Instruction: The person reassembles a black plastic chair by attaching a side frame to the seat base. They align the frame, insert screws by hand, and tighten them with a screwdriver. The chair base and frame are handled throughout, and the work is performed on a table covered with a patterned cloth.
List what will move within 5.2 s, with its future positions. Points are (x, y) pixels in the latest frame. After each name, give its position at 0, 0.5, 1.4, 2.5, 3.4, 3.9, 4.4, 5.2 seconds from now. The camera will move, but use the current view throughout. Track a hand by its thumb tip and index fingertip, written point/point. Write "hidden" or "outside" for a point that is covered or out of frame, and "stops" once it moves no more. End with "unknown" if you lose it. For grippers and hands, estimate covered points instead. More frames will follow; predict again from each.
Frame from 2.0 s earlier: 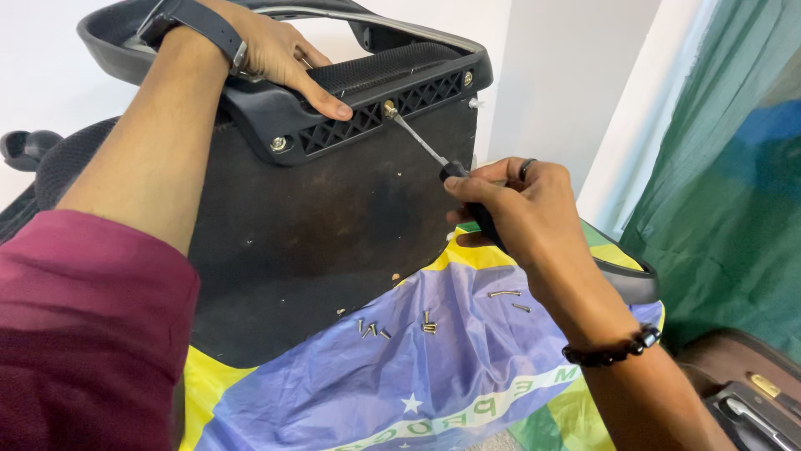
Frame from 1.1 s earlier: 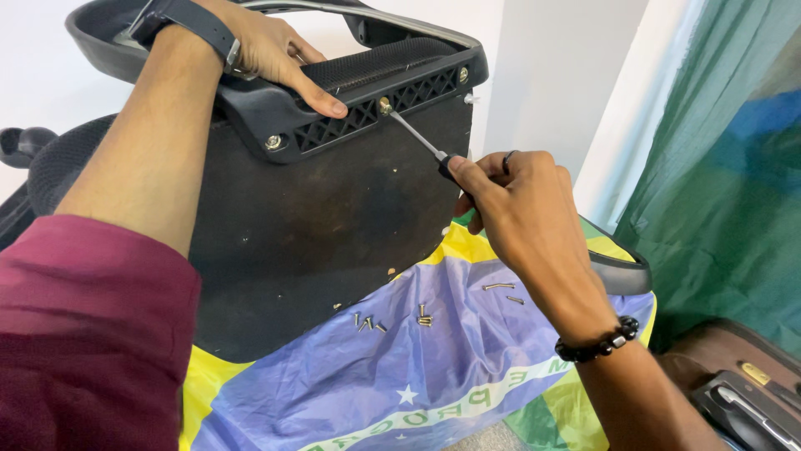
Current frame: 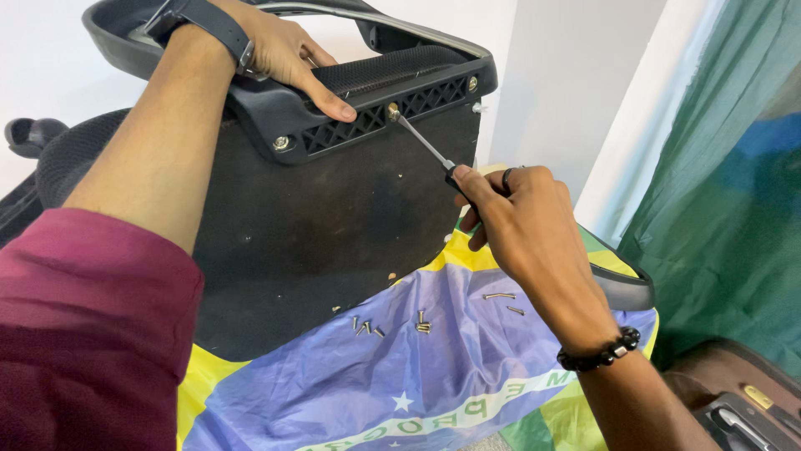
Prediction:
black-handled screwdriver: (454, 174) (452, 173) (429, 152) (419, 124) (430, 133) (428, 133) (432, 129) (428, 136)
brass-coloured screw: (393, 111) (392, 113) (374, 106) (360, 88) (375, 90) (376, 85) (374, 89) (376, 93)
left hand: (336, 130)/(331, 86) (335, 129)/(329, 87) (323, 125)/(327, 86) (325, 112)/(323, 77) (325, 117)/(321, 61) (323, 113)/(323, 73) (318, 119)/(320, 75) (320, 122)/(319, 79)
right hand: (456, 171)/(466, 215) (456, 171)/(465, 214) (427, 151)/(443, 183) (421, 138)/(437, 130) (434, 124)/(440, 155) (429, 128)/(439, 164) (428, 136)/(447, 152) (430, 129)/(442, 169)

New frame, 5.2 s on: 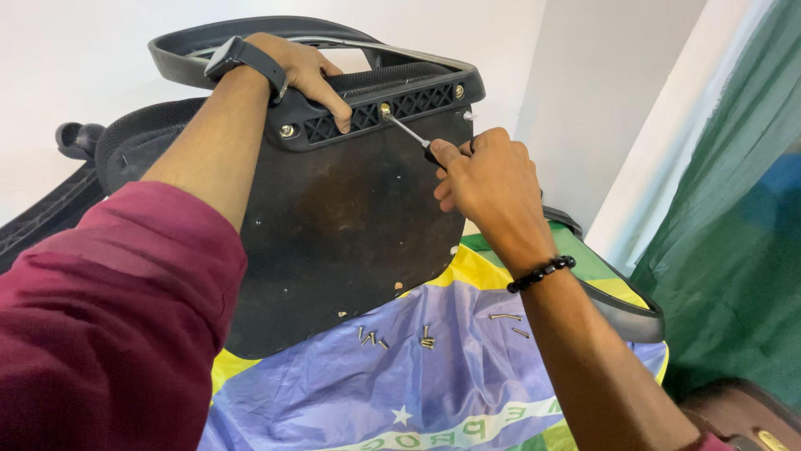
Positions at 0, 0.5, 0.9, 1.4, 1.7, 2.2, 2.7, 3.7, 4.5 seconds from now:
right hand: (435, 145)/(446, 183) (431, 149)/(444, 185) (427, 169)/(451, 154) (432, 172)/(453, 154) (426, 157)/(428, 175) (436, 167)/(450, 161) (438, 163)/(456, 156) (430, 156)/(445, 163) (434, 154)/(441, 179)

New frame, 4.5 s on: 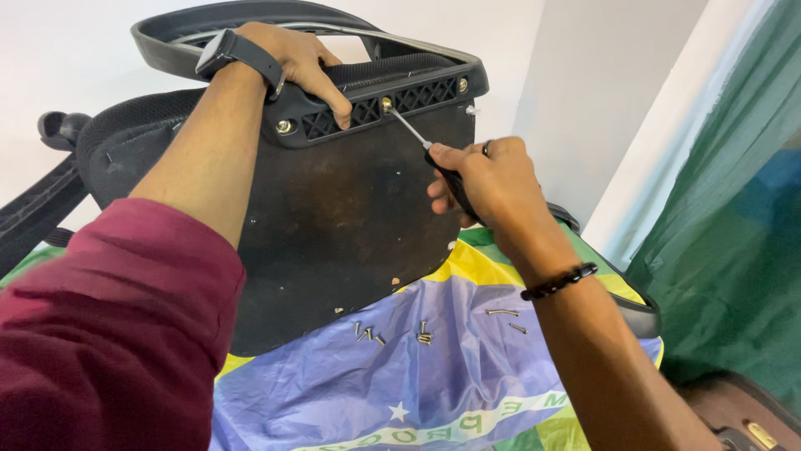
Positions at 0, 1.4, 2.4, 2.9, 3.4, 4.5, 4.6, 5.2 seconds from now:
right hand: (437, 149)/(444, 175) (428, 153)/(437, 196) (425, 150)/(437, 187) (441, 162)/(449, 190) (439, 153)/(459, 156) (447, 155)/(453, 166) (443, 153)/(451, 169) (445, 158)/(449, 175)

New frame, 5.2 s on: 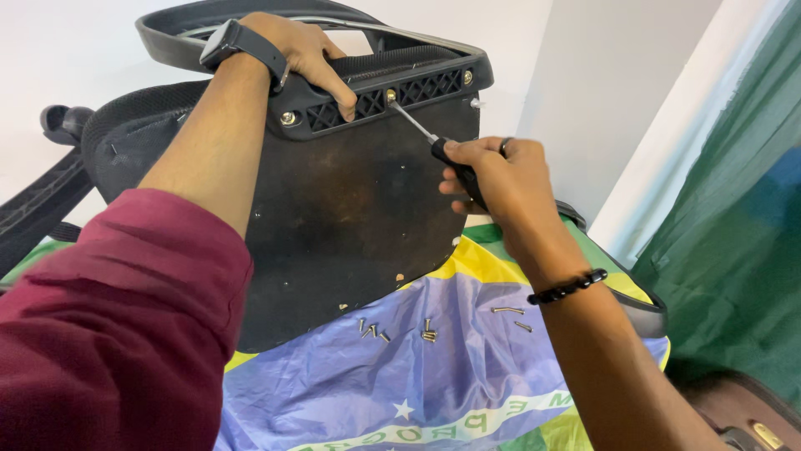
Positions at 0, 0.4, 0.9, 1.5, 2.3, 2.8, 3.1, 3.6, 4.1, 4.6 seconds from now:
left hand: (340, 122)/(338, 77) (338, 121)/(339, 82) (362, 115)/(342, 75) (363, 119)/(342, 77) (361, 126)/(341, 90) (356, 128)/(337, 86) stops

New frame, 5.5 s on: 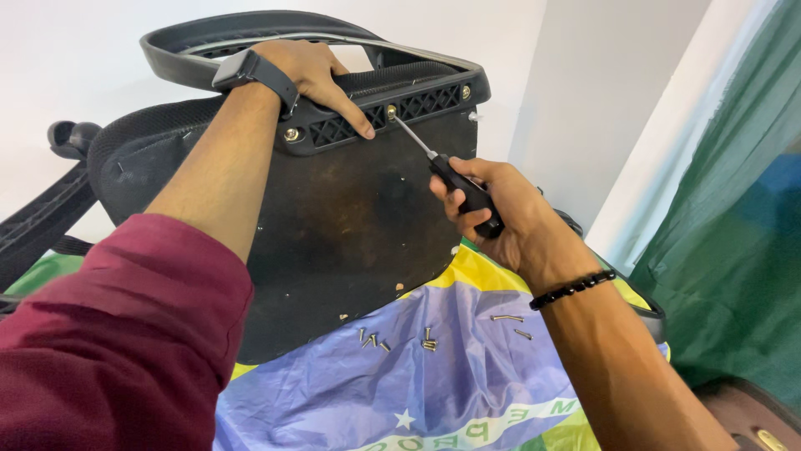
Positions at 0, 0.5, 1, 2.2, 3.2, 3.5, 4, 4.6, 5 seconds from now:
right hand: (450, 154)/(442, 175) (450, 156)/(446, 181) (441, 170)/(449, 183) (437, 158)/(443, 183) (435, 173)/(463, 175) (441, 162)/(432, 195) (440, 156)/(428, 195) (438, 167)/(450, 168) (434, 156)/(432, 182)

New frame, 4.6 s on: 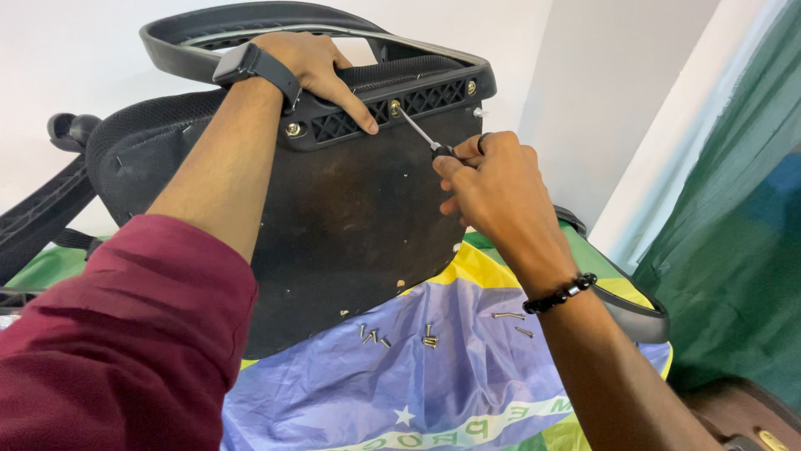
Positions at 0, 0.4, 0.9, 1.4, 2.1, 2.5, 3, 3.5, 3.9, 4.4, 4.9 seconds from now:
right hand: (443, 162)/(454, 163) (439, 150)/(436, 176) (446, 167)/(449, 182) (424, 159)/(440, 178) (441, 154)/(435, 192) (437, 180)/(460, 174) (435, 165)/(466, 173) (438, 151)/(452, 189) (447, 156)/(460, 181) (440, 166)/(465, 174) (444, 161)/(459, 166)

